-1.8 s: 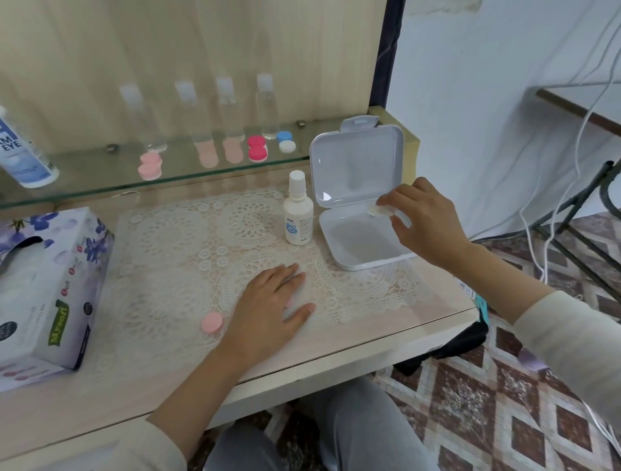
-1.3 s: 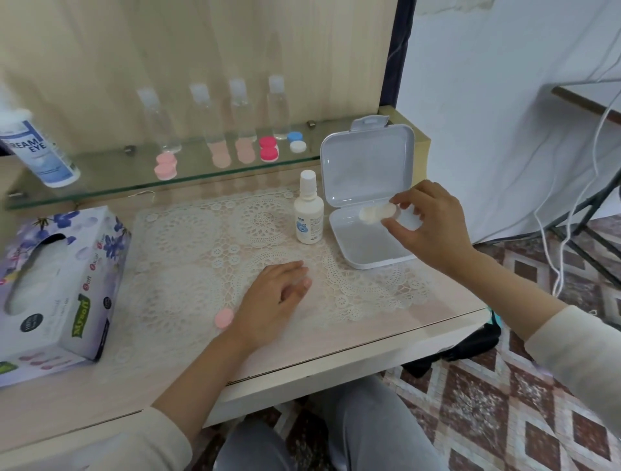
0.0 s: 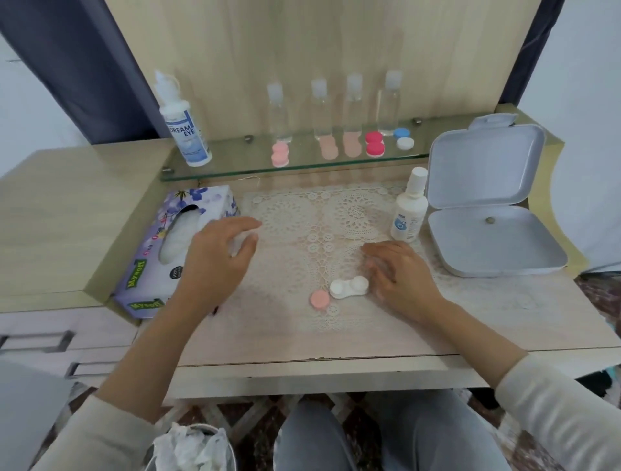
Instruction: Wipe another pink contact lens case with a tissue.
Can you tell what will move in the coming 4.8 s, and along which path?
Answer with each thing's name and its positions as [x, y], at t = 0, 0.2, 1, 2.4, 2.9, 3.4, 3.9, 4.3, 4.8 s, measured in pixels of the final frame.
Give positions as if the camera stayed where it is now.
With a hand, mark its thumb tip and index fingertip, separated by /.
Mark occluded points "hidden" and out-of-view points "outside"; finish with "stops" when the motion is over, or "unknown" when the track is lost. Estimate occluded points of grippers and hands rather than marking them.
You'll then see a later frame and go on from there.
white tissue: hidden hidden [189, 223] [209, 242] [292, 263] [317, 273] [319, 269] [316, 290] [334, 288]
left hand: [252, 232]/[259, 221] [189, 221]/[197, 215] [178, 235]/[189, 237] [207, 235]/[202, 230] [294, 242]/[292, 241] [312, 255]/[315, 251] [312, 262]/[309, 253] [323, 282]/[325, 264] [340, 283]/[336, 258]
right hand: [370, 266]/[361, 249] [363, 267]/[361, 254] [363, 267]/[361, 255] [360, 262]/[360, 255] [310, 249]/[313, 208] [332, 267]/[319, 271] [344, 264]/[345, 260] [355, 285]/[348, 256] [360, 293]/[353, 280]

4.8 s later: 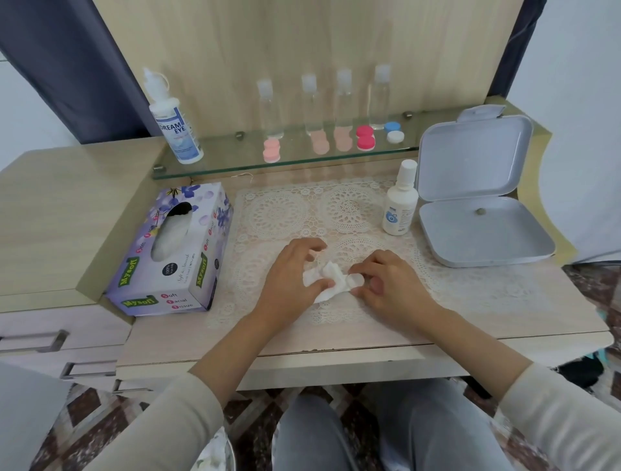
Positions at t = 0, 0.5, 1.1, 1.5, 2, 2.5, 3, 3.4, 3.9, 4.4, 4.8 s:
white tissue: [327, 282] [328, 280] [329, 284] [331, 282] [333, 281] [335, 286] [326, 274] [359, 275] [365, 284] [357, 279] [351, 279]
left hand: [332, 276]/[328, 251] [335, 290]/[338, 279] [331, 289]/[329, 283] [330, 287]/[330, 283] [331, 288]/[331, 279] [328, 291]/[328, 284] [324, 267]/[322, 262] [343, 271]/[341, 260] [341, 288]/[338, 276] [338, 290]/[333, 276] [336, 296]/[334, 279]
right hand: [353, 285]/[346, 273] [353, 292]/[348, 278] [351, 292]/[346, 276] [350, 291]/[347, 277] [352, 288]/[348, 274] [350, 291]/[348, 277] [354, 292]/[348, 272] [354, 260]/[359, 260] [357, 285]/[363, 283] [361, 281]/[353, 278] [351, 285]/[353, 285]

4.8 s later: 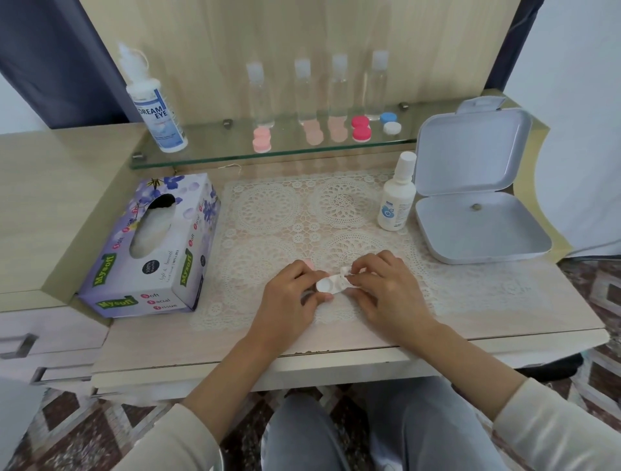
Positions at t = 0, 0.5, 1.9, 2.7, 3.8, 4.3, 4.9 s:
white contact lens case base: [332, 285] [331, 285] [319, 257] [332, 262] [355, 277] [351, 274] [350, 269]
white tissue: [346, 277] [351, 281] [367, 278] [351, 283] [335, 311] [330, 308] [325, 302]
left hand: [330, 294]/[328, 276] [330, 293]/[328, 276] [313, 264]/[312, 249] [340, 267]/[325, 261] [347, 280]/[346, 270] [344, 275]/[348, 268] [337, 269]/[343, 256]
right hand: [347, 283]/[348, 282] [351, 287]/[352, 280] [362, 267]/[355, 264] [347, 266]/[349, 264] [360, 276]/[364, 275] [361, 271]/[366, 272] [357, 264]/[361, 266]

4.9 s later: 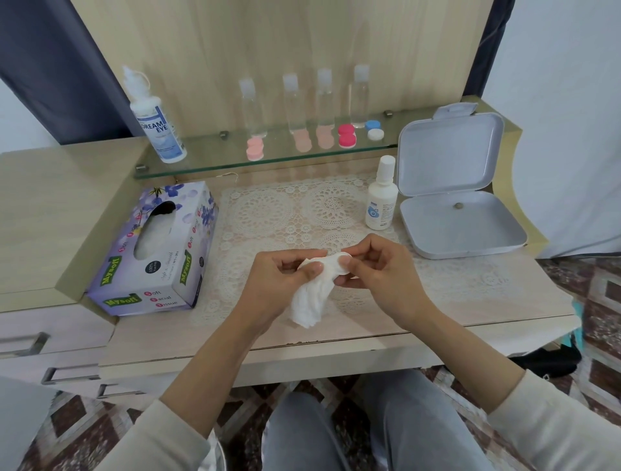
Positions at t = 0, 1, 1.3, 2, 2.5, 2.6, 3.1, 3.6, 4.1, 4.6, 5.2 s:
white contact lens case base: [335, 263] [323, 264] [323, 269] [320, 265] [319, 265] [319, 265] [325, 271] [326, 268] [331, 271] stops
white tissue: [312, 294] [371, 278] [352, 290] [352, 282] [342, 280] [345, 278] [357, 290] [374, 277] [376, 280] [345, 278] [104, 462]
left hand: [323, 264]/[328, 252] [316, 263]/[319, 243] [318, 266]/[325, 250] [318, 263]/[324, 250] [321, 263]/[330, 246] [321, 263]/[330, 248] [317, 264]/[325, 269] [324, 273]/[320, 259] [327, 276]/[321, 261] [280, 278]/[282, 270] outside
right hand: [342, 259]/[345, 260] [353, 263]/[363, 270] [339, 273]/[351, 267] [340, 265]/[338, 257] [333, 259]/[351, 265] [337, 256]/[350, 266] [344, 272]/[337, 257] [361, 257]/[370, 260] [367, 258]/[372, 264] [351, 268]/[352, 268] [112, 446]/[102, 457]

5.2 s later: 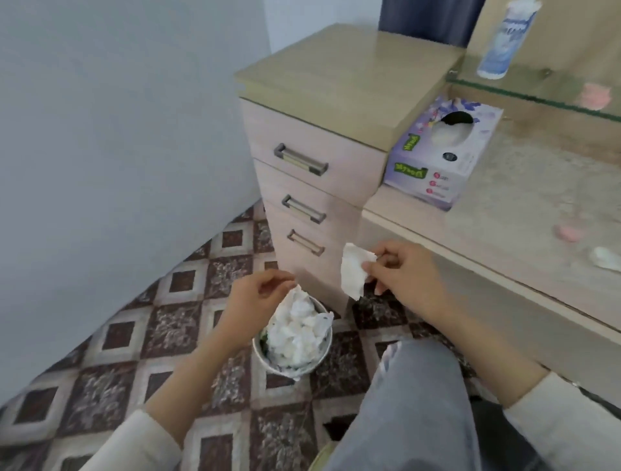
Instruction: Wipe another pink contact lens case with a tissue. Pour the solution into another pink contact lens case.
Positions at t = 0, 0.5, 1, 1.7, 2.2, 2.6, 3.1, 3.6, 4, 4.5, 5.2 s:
white tissue: [355, 269] [290, 309] [296, 320] hidden hidden hidden hidden hidden hidden hidden hidden
left hand: [290, 280]/[297, 278] [243, 304]/[248, 302] [253, 301]/[257, 297] [362, 272]/[371, 267] [552, 248]/[561, 252] [537, 235]/[535, 217] [549, 236]/[539, 220] [546, 234]/[540, 218] outside outside outside
right hand: [364, 263]/[363, 264] [292, 307]/[293, 310] [298, 304]/[304, 297] [409, 278]/[406, 267] outside outside outside outside outside outside outside

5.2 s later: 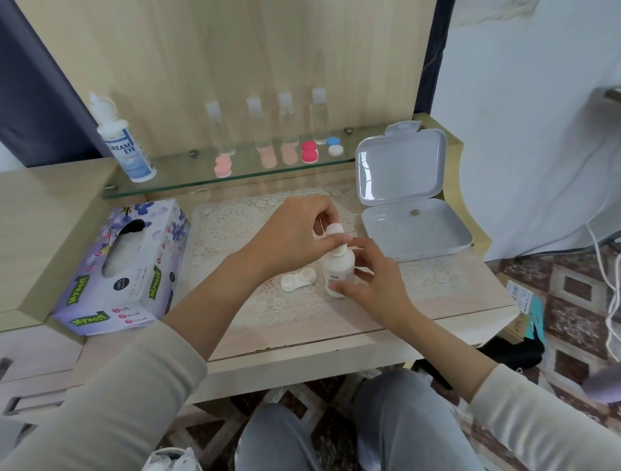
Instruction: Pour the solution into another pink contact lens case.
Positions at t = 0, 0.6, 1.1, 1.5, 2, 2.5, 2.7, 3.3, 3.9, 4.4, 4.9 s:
small white solution bottle: [339, 269] [334, 269] [335, 271] [335, 270] [349, 247] [329, 259] [325, 259] [316, 256] [314, 255] [318, 255] [331, 251]
white bottle cap: [335, 232] [318, 208] [233, 265] [215, 282] stops
left hand: [351, 235]/[340, 226] [328, 194]/[302, 223] [242, 263]/[237, 255] [220, 282]/[216, 267] [295, 289]/[285, 272] [289, 287]/[285, 273] stops
right hand: [328, 283]/[342, 243] [321, 283]/[336, 245] [320, 286]/[336, 252] [320, 286]/[336, 253] [335, 270]/[340, 236] [335, 267]/[317, 237] [329, 264]/[310, 236] [324, 252]/[296, 238] [319, 251]/[294, 236] [324, 254]/[301, 234] [331, 261]/[312, 231]

